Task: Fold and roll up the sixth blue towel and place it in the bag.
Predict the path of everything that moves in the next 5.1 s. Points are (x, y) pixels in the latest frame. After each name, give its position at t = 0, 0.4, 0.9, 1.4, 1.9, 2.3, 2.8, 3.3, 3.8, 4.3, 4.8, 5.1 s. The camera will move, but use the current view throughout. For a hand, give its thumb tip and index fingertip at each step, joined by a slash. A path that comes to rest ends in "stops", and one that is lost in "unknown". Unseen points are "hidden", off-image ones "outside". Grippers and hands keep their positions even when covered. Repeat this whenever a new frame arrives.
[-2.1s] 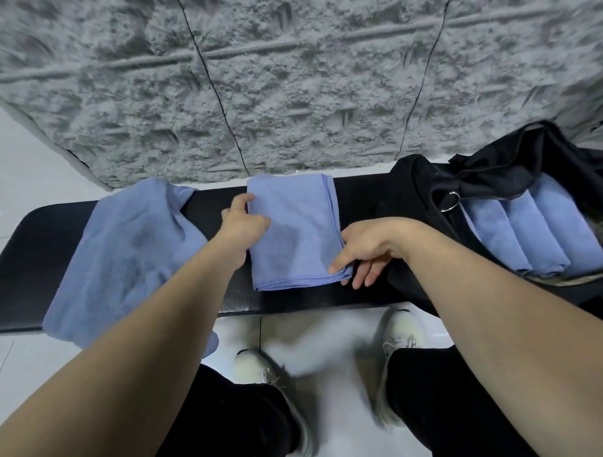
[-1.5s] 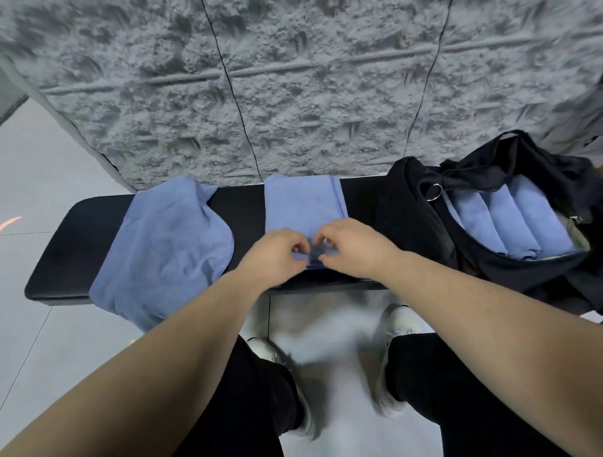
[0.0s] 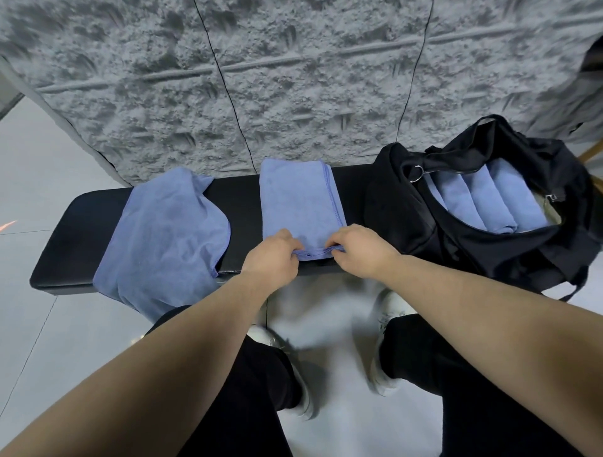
left hand: (288, 251)/(298, 253) (282, 244)/(298, 239) (276, 245)/(292, 243) (279, 245)/(288, 241) (287, 247)/(288, 247) (289, 243)/(290, 240) (280, 236)/(291, 231) (286, 241)/(292, 237) (294, 244)/(296, 232) (297, 247)/(300, 247) (291, 234)/(300, 231) (289, 228)/(298, 226)
right hand: (337, 249)/(326, 248) (335, 241)/(324, 242) (331, 235)/(322, 238) (332, 249)/(325, 246) (333, 242)/(318, 239) (334, 236)/(324, 233) (331, 228)/(319, 225) (335, 250)/(329, 246) (329, 237)/(317, 227) (335, 244)/(320, 238) (333, 229)/(320, 226) (329, 235)/(316, 228)

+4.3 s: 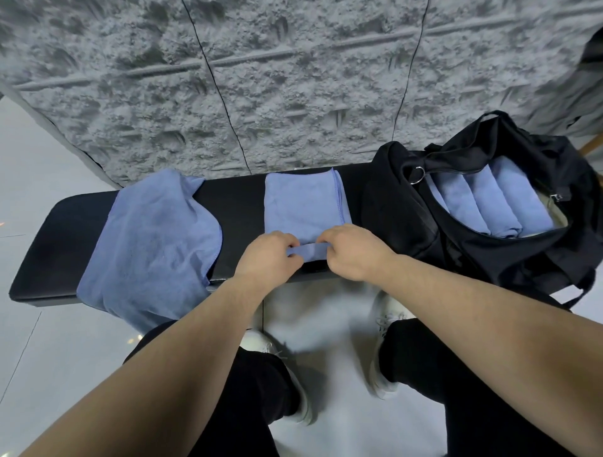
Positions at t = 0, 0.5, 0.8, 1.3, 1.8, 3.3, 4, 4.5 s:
left hand: (292, 253)/(296, 252) (285, 239)/(295, 236) (284, 233)/(293, 231) (288, 249)/(295, 234) (304, 246)/(295, 257) (293, 249)/(293, 228) (306, 250)/(300, 248) (303, 244)/(299, 235)
right hand: (332, 250)/(316, 242) (329, 233)/(316, 230) (325, 240)/(312, 232) (333, 245)/(314, 231) (322, 246)/(317, 234) (328, 240)/(311, 224) (322, 251)/(316, 234) (321, 250)/(309, 234)

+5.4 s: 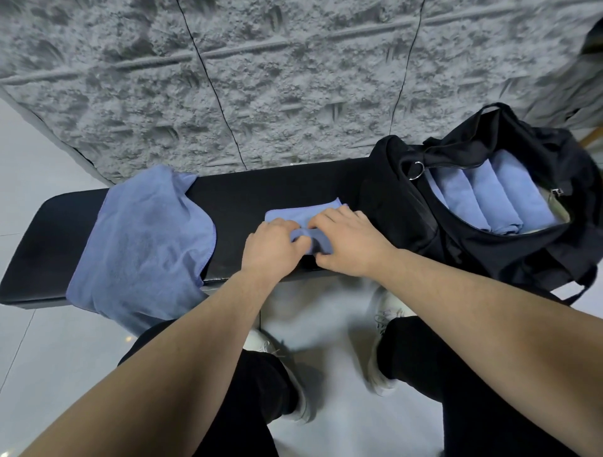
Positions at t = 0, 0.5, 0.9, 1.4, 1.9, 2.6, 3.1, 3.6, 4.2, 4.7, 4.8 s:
folded blue towel: (307, 227) (311, 232) (310, 242) (317, 243) (314, 244) (317, 233) (307, 227) (296, 232) (395, 214) (548, 195) (559, 200)
left hand: (298, 236)/(295, 244) (298, 240)/(299, 228) (300, 250)/(304, 231) (298, 235)/(302, 235) (307, 258)/(306, 235) (303, 227)/(307, 217) (296, 214)/(281, 196) (291, 191)/(258, 193) (356, 154)/(382, 160) (507, 157)/(497, 124) (525, 165)/(524, 150)
right hand: (316, 252)/(310, 227) (314, 250)/(311, 235) (315, 254)/(317, 247) (322, 259)/(311, 231) (315, 249)/(315, 240) (313, 240)/(308, 220) (321, 244)/(313, 215) (299, 256)/(304, 219) (405, 162)/(389, 150) (551, 150)/(546, 182) (562, 155)/(546, 184)

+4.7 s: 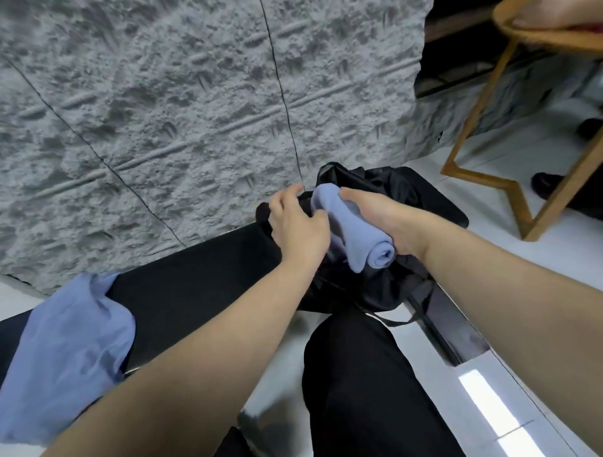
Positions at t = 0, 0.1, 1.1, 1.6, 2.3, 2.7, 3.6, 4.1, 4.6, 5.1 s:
folded blue towel: (352, 227) (365, 227) (396, 208) (391, 213) (391, 223) (396, 210) (390, 213) (413, 231) (401, 231) (403, 226)
black duffel bag: (353, 250) (353, 250) (353, 250) (347, 240) (345, 240) (344, 239) (345, 240) (348, 246) stops
left hand: (316, 208)/(305, 187) (331, 210)/(328, 200) (378, 233)/(389, 223) (345, 196)/(352, 172) (349, 178)/(363, 168) (378, 230)/(384, 219) (391, 236)/(402, 233) (385, 241)/(381, 228) (381, 239)/(373, 224) (383, 232)/(382, 224)
right hand: (342, 197)/(346, 219) (354, 197)/(353, 218) (383, 185)/(378, 175) (372, 198)/(362, 181) (359, 189)/(370, 172) (366, 185)/(383, 170) (374, 189)/(381, 177) (401, 208)/(410, 189) (382, 201)/(386, 192) (395, 206)/(405, 206)

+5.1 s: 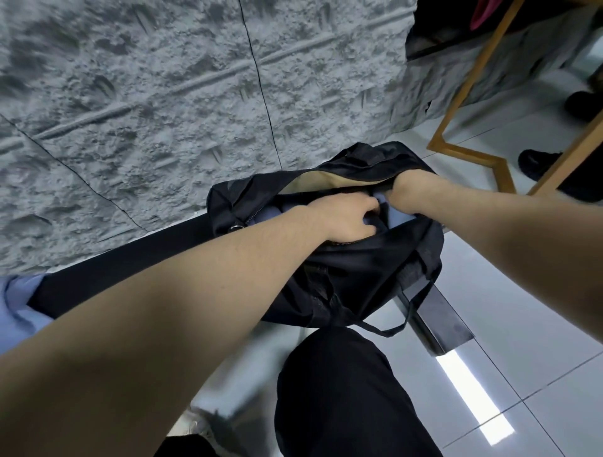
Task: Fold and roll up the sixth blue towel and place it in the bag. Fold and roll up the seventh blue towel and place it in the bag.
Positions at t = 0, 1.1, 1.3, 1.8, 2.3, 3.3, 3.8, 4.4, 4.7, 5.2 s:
folded blue towel: (397, 215) (395, 201) stops
loose blue towel: (19, 309) (19, 309) (19, 309) (19, 309) (33, 354) (86, 328) (123, 314) (156, 275) (193, 284) (209, 285)
black duffel bag: (332, 237) (312, 213) stops
left hand: (375, 224)/(373, 213) (198, 322)/(202, 310) (134, 343)/(156, 318) (46, 392)/(26, 377) (32, 364)/(36, 370) outside outside (14, 370)/(22, 346) (67, 336)/(72, 319) (126, 295)/(130, 303)
right hand: (389, 191)/(399, 191) (194, 288)/(208, 294) (132, 317)/(144, 323) (74, 360)/(83, 370) (89, 336)/(89, 353) (31, 293)/outside (5, 328)/(1, 339) (75, 237)/(74, 223) (133, 233)/(130, 249) (175, 274)/(169, 281)

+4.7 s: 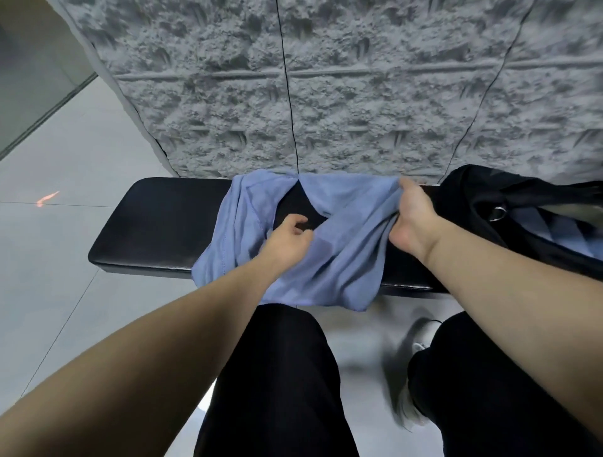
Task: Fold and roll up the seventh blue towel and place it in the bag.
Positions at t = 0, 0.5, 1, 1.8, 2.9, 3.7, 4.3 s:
loose blue towel: (341, 240) (367, 244) (352, 232) (360, 238) (374, 240) (385, 230) (389, 227)
left hand: (306, 231)/(306, 221) (350, 222)/(351, 229) (301, 198)/(298, 187) (328, 216)/(322, 212) (361, 266)/(349, 245) (322, 244)/(325, 260) (341, 246)/(337, 251)
right hand: (391, 175)/(373, 187) (392, 223)/(384, 227) (410, 179)/(409, 170) (412, 201)/(421, 181) (442, 256)/(428, 240) (438, 275)/(433, 270) (450, 262)/(443, 252)

